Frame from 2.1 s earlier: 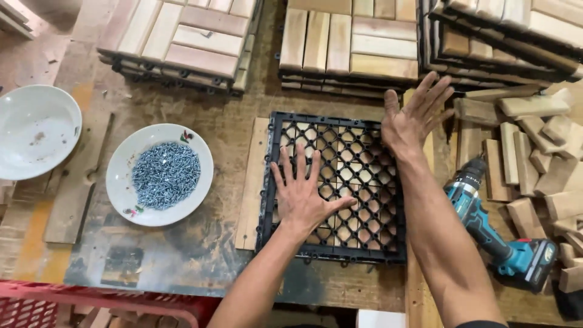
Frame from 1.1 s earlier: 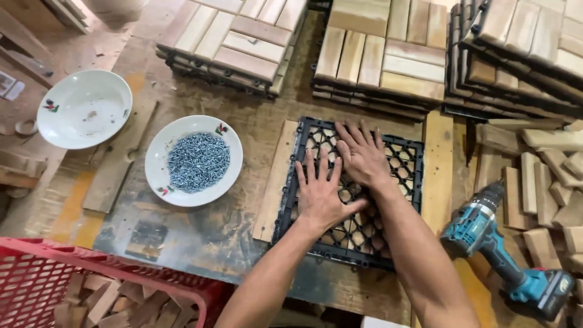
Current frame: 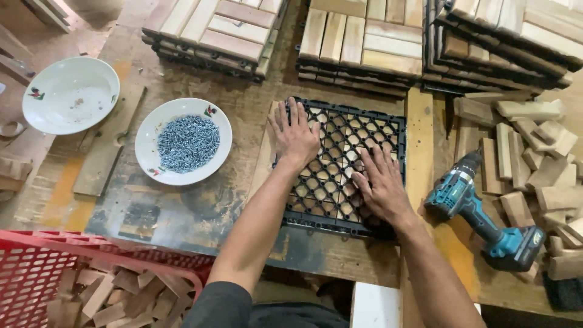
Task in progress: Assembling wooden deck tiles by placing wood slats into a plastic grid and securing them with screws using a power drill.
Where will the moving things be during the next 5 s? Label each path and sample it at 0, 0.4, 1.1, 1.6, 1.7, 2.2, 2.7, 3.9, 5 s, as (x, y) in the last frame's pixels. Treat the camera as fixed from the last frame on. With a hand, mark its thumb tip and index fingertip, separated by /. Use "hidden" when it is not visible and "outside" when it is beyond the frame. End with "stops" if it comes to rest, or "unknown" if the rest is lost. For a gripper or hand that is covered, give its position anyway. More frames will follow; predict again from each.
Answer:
teal cordless drill: (469, 206) (461, 193) (480, 193) (400, 210) (404, 209) (400, 172) (353, 98) (325, 71) (320, 80)
small metal screw: hidden hidden hidden (312, 152) (316, 153) (316, 135) hidden hidden hidden
left hand: (319, 123)/(299, 105) (216, 124)/(212, 115) (171, 134)/(170, 130) (304, 147)/(308, 151) (305, 148)/(310, 152) (299, 126)/(310, 137) (324, 129)/(283, 105) (327, 122)/(291, 87) (326, 123)/(289, 89)
right hand: (352, 175)/(363, 149) (460, 208)/(475, 167) (459, 212)/(486, 180) (370, 220)/(374, 206) (371, 220)/(377, 205) (372, 188)/(372, 158) (345, 122)/(346, 115) (322, 98)/(327, 93) (314, 104)/(318, 93)

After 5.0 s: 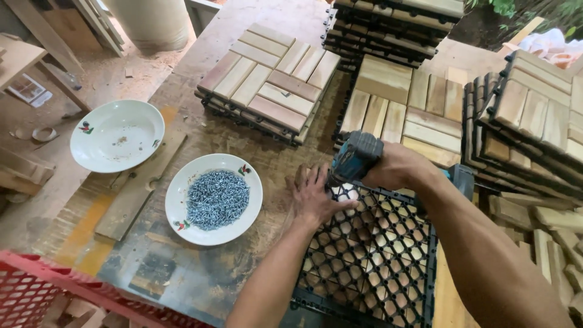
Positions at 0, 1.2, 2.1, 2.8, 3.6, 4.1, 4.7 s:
teal cordless drill: (359, 159) (442, 219) (456, 255) (456, 273) (436, 194) (414, 165) (414, 191)
small metal screw: hidden hidden hidden (372, 212) (373, 195) hidden hidden
left hand: (359, 202)/(325, 159) (259, 181)/(250, 176) (282, 186)/(283, 185) (367, 202)/(367, 214) (394, 227)/(351, 182) (396, 226)/(351, 182) (325, 198)/(315, 179)
right hand: (353, 187)/(356, 173) (426, 245)/(430, 241) (433, 273)/(439, 265) (441, 286)/(443, 246) (422, 220)/(429, 221) (411, 198)/(416, 190) (405, 220)/(417, 208)

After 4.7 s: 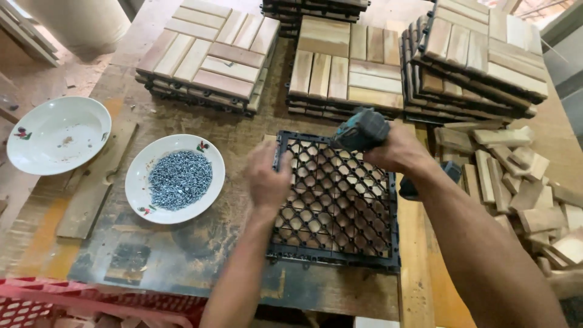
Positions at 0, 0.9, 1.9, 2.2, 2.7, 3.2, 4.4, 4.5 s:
teal cordless drill: (364, 133) (430, 195) (389, 138) (366, 127) (346, 106) (336, 122) (438, 229) (438, 228)
left hand: (288, 159)/(275, 143) (271, 166)/(270, 161) (336, 178)/(296, 150) (339, 176)/(297, 152) (336, 178)/(297, 154) (195, 184)/(179, 182) (219, 166)/(203, 155) (263, 164)/(259, 155)
right hand: (360, 161)/(370, 150) (409, 215)/(415, 209) (378, 163)/(385, 175) (360, 155)/(366, 156) (345, 139)/(354, 133) (340, 147)/(347, 130) (414, 243)/(421, 234) (412, 241)/(420, 233)

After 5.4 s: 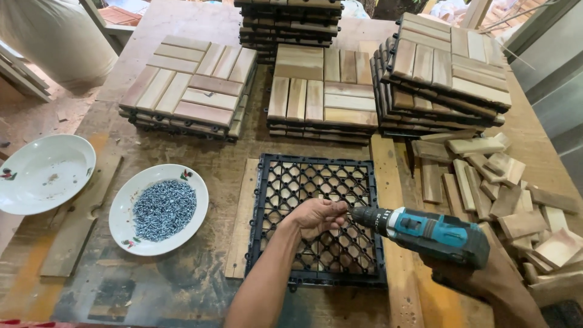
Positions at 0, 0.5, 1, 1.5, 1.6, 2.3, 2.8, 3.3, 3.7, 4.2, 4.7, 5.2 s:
teal cordless drill: (432, 239) (411, 163) (387, 150) (417, 193) (418, 197) (420, 207) (411, 215) (391, 160) (368, 146) (345, 136) (366, 151) (444, 220)
small metal screw: (344, 212) (347, 164) hidden hidden hidden hidden hidden hidden hidden hidden hidden hidden
small metal screw: hidden hidden hidden hidden hidden (337, 180) (335, 182) (326, 164) hidden hidden hidden hidden
left hand: (345, 204)/(342, 210) (354, 198)/(335, 192) (356, 198)/(334, 192) (322, 190)/(322, 174) (329, 186)/(330, 173) (330, 178)/(334, 177) (329, 176)/(334, 183) (347, 190)/(311, 166) (351, 194)/(306, 166) (353, 198)/(309, 170) (345, 192)/(328, 171) (339, 179)/(338, 180)
right hand: (425, 241)/(435, 232) (394, 187)/(409, 192) (384, 176)/(391, 178) (402, 217)/(409, 215) (400, 223)/(405, 219) (399, 231)/(405, 226) (396, 229)/(399, 220) (383, 183)/(391, 189) (366, 169)/(370, 168) (355, 159)/(360, 159) (362, 178)/(373, 171) (423, 236)/(434, 245)

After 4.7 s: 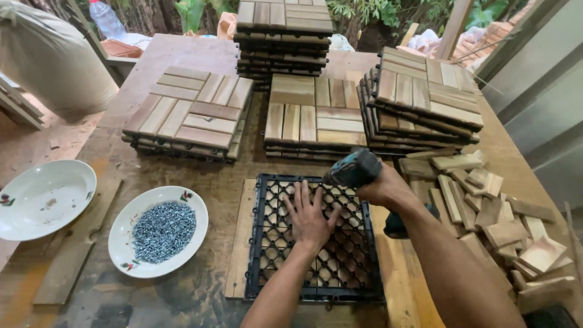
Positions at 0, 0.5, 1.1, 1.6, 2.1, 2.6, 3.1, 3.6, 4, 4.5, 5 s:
teal cordless drill: (355, 171) (431, 233) (429, 244) (427, 257) (425, 254) (425, 247) (429, 245) (413, 191) (397, 174) (386, 178) (406, 197)
small metal screw: hidden hidden hidden hidden (344, 189) (351, 201) (354, 213) (358, 193) hidden hidden hidden
left hand: (338, 211)/(320, 191) (331, 199)/(330, 200) (328, 200)/(332, 195) (331, 196)/(335, 191) (341, 195)/(340, 194) (344, 196)/(353, 202) (349, 202)/(357, 221) (372, 214)/(332, 187) (372, 214)/(332, 187) (369, 220)/(336, 190) (188, 231)/(173, 228)
right hand: (353, 196)/(363, 189) (413, 249)/(424, 257) (415, 265)/(419, 259) (412, 278)/(421, 274) (406, 272)/(415, 270) (402, 260)/(410, 258) (423, 263)/(425, 243) (399, 209)/(416, 216) (391, 204)/(405, 195) (386, 206)/(397, 189) (403, 220)/(409, 223)

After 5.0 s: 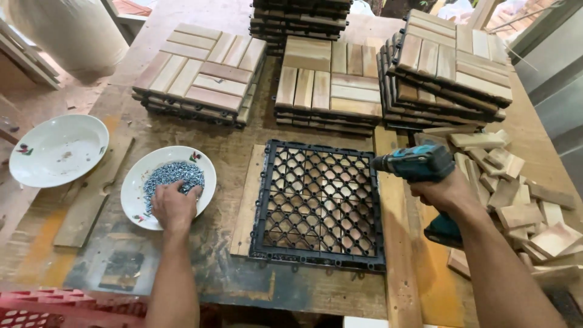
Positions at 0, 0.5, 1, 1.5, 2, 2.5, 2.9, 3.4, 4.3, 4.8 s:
teal cordless drill: (419, 166) (459, 221) (448, 236) (450, 244) (450, 212) (428, 169) (410, 156) (418, 188) (452, 249) (438, 201)
small metal screw: hidden hidden (356, 183) (363, 199) (372, 185) (369, 175) hidden hidden hidden hidden
left hand: (197, 187)/(183, 183) (194, 173)/(188, 167) (349, 187)/(353, 184) (359, 195)/(362, 196) (352, 197)/(362, 195) (351, 189)/(359, 195) (345, 199)/(359, 193) (352, 181)/(350, 184) (371, 190)/(373, 203) (372, 229)/(358, 209)
right hand: (413, 189)/(419, 192) (434, 240)/(441, 225) (418, 253)/(426, 237) (427, 261)/(439, 235) (434, 233)/(446, 216) (423, 196)/(428, 193) (409, 186)/(417, 180) (409, 213)/(419, 215) (441, 254)/(443, 243) (423, 221)/(438, 238)

